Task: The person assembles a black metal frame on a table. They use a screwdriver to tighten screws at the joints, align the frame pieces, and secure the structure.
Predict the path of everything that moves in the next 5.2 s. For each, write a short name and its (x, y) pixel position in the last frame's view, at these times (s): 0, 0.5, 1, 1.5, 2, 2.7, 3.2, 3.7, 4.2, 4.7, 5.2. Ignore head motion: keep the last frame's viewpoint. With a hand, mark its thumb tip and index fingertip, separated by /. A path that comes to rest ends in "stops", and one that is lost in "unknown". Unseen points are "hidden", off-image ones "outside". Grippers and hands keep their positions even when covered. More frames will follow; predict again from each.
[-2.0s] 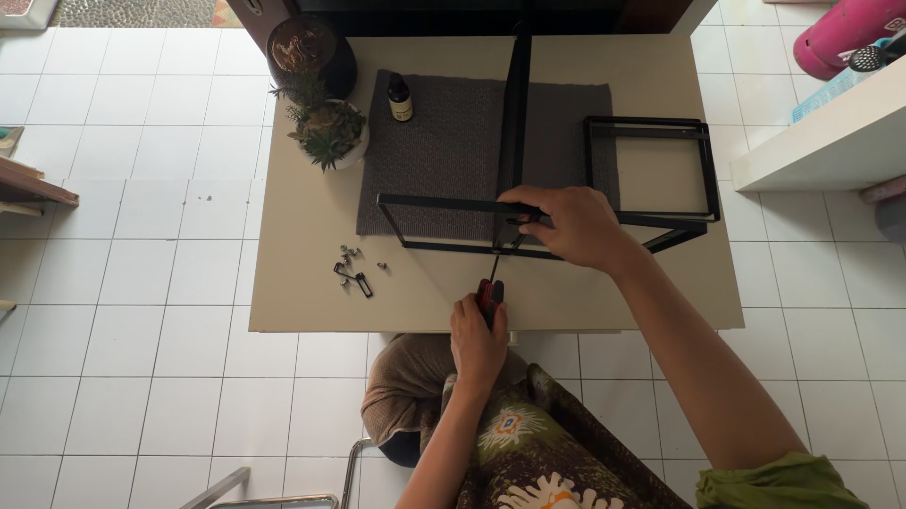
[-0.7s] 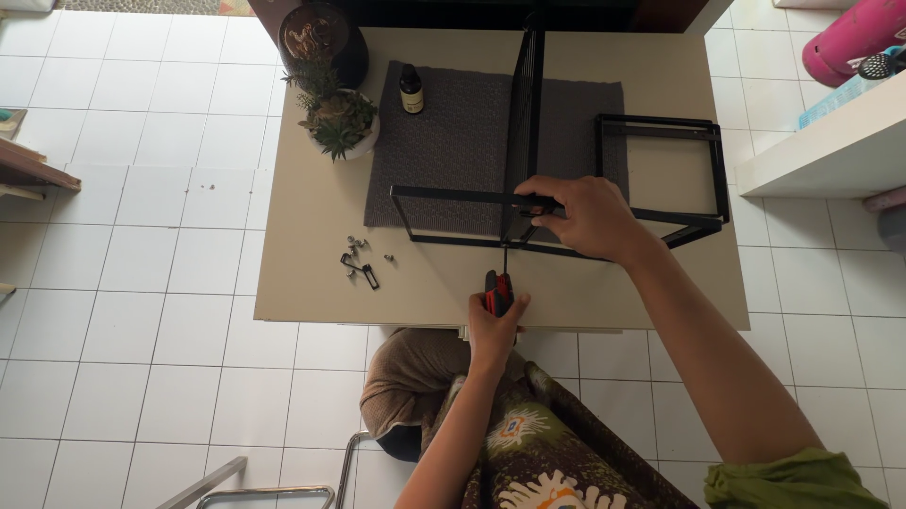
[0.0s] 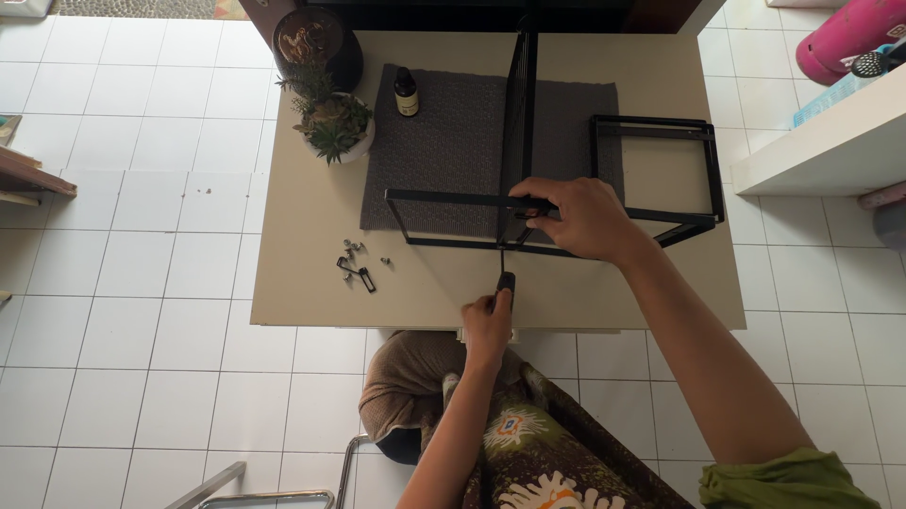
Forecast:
red and black folding screwdriver tool: (504, 293) (509, 299) (504, 301) (505, 300) (504, 308) (519, 297) (508, 310) (452, 287) (430, 282) stops
left hand: (507, 292)/(501, 308) (503, 288)/(502, 293) (501, 287)/(505, 299) (520, 294)/(493, 296) (510, 286)/(493, 288) (513, 292)/(507, 305) (482, 282)/(504, 296) (457, 295)/(438, 269) (510, 261)/(495, 258) (507, 253)/(503, 260) (501, 252)/(509, 251)

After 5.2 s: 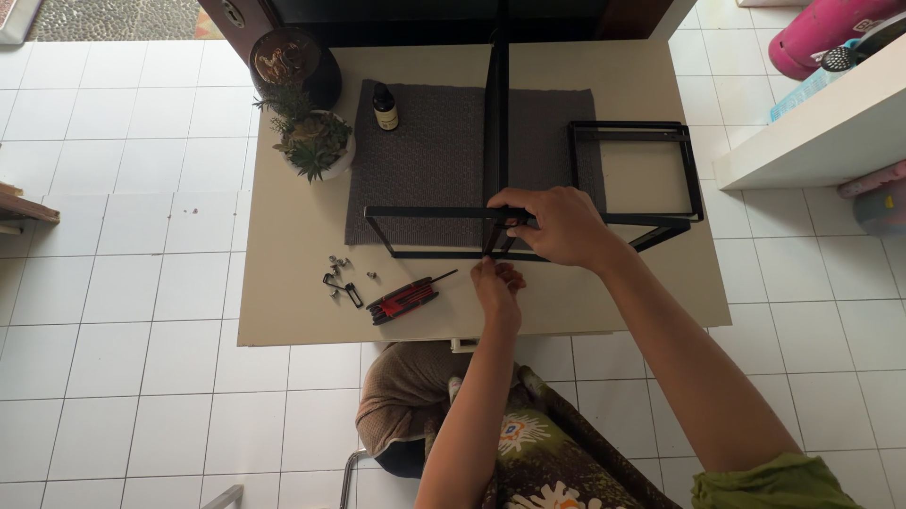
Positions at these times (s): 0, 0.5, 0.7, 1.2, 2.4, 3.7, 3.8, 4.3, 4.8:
left hand: (484, 261)/(492, 260) (480, 260)/(495, 264) (487, 259)/(500, 260) (484, 260)/(497, 260) (479, 260)/(497, 264) (427, 268)/(439, 278) (384, 272)/(382, 274) (353, 276)/(342, 265) (508, 243)/(486, 212)
right hand: (511, 234)/(494, 210) (508, 233)/(492, 213) (508, 233)/(491, 212) (509, 233)/(492, 211) (507, 234)/(490, 212) (508, 236)/(491, 214) (508, 237)/(491, 213) (507, 244)/(486, 181) (521, 243)/(490, 163)

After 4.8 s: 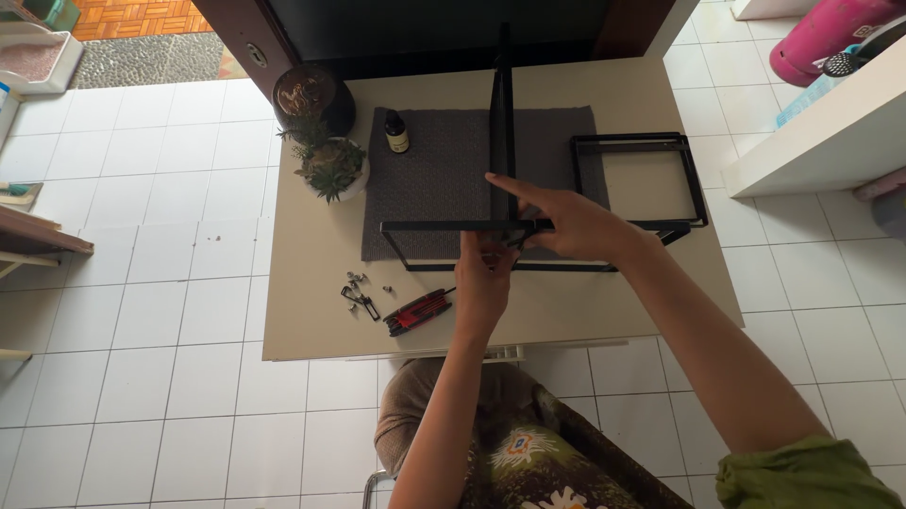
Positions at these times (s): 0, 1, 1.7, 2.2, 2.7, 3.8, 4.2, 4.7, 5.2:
black metal side frame with brackets: (595, 247) (591, 247) (594, 250) (592, 250) (595, 249) (612, 250) (647, 297) (615, 284) (599, 289)
left hand: (513, 250)/(491, 221) (497, 240)/(490, 200) (504, 207)/(502, 225) (503, 205)/(501, 223) (505, 206)/(504, 224) (507, 205)/(506, 222) (535, 214)/(498, 215) stops
right hand: (526, 249)/(492, 173) (516, 251)/(519, 237) (536, 249)/(519, 244) (527, 248)/(523, 220) (530, 277)/(516, 224) (559, 237)/(555, 230) (631, 243)/(618, 239) (684, 233)/(672, 231) (652, 256)/(656, 253)

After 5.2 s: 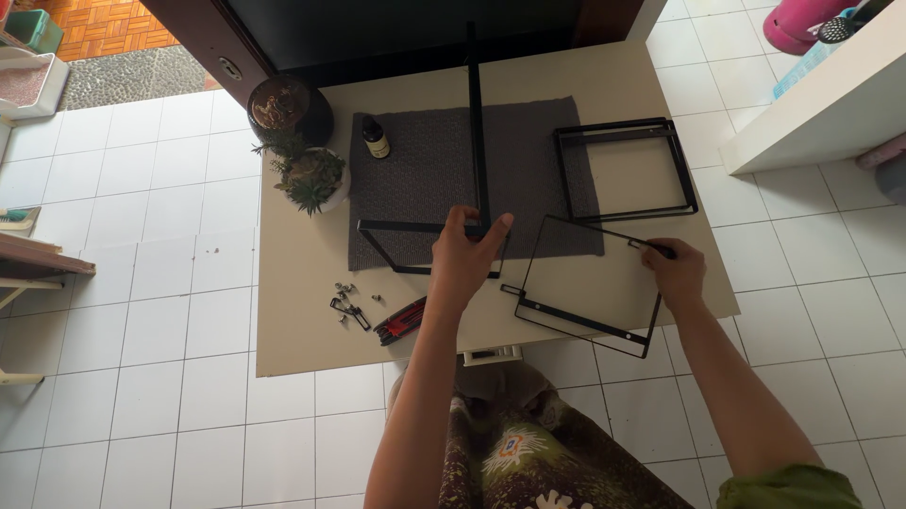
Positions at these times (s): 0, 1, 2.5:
black rectangular metal side frame: (425, 250) (418, 259) (558, 182)
black wire rack shelf: (477, 147) (489, 152) (672, 219)
left hand: (511, 218)/(482, 220) (499, 234)/(475, 236) (531, 231)/(491, 191)
right hand: (644, 248)/(649, 244) (490, 176)/(500, 153) (743, 279)/(721, 258)

